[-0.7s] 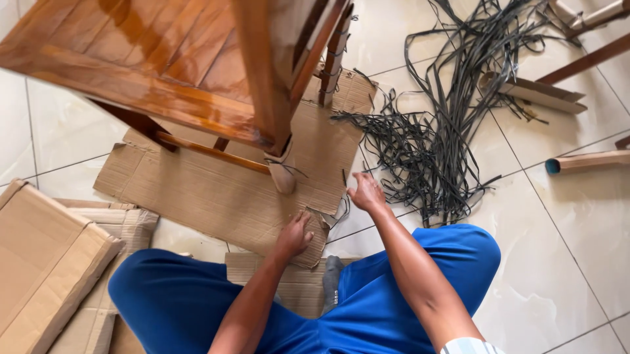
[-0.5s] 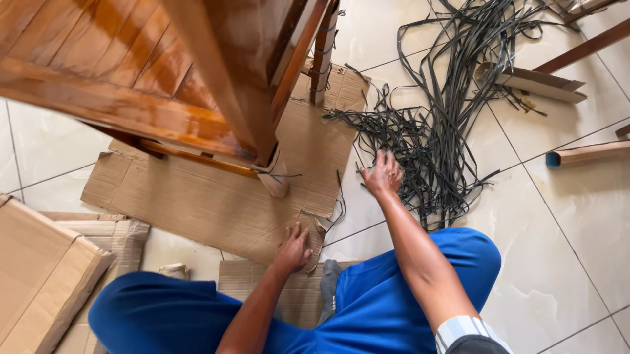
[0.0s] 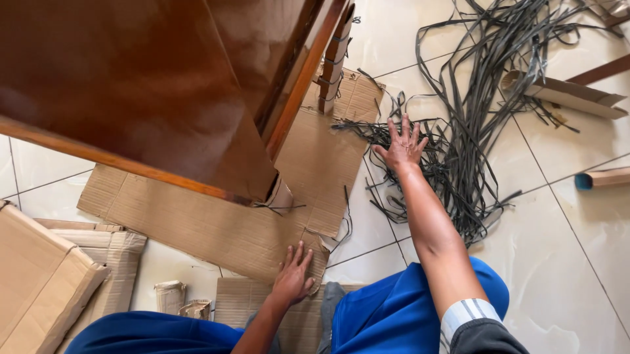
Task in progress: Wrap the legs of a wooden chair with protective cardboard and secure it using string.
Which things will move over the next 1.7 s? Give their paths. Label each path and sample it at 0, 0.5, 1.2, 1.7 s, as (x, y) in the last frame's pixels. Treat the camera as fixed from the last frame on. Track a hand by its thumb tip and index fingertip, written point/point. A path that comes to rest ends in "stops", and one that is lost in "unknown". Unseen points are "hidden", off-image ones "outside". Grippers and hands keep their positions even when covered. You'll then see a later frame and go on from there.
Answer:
tangled bunch of black string: (408, 157) (427, 180) (430, 206) (420, 206)
left hand: (311, 281)/(309, 250) (313, 277)/(313, 249) (322, 251)/(321, 232) (323, 244)/(323, 230)
right hand: (373, 147)/(390, 119) (391, 172)/(403, 158) (378, 222)/(395, 222) (381, 214)/(385, 207)

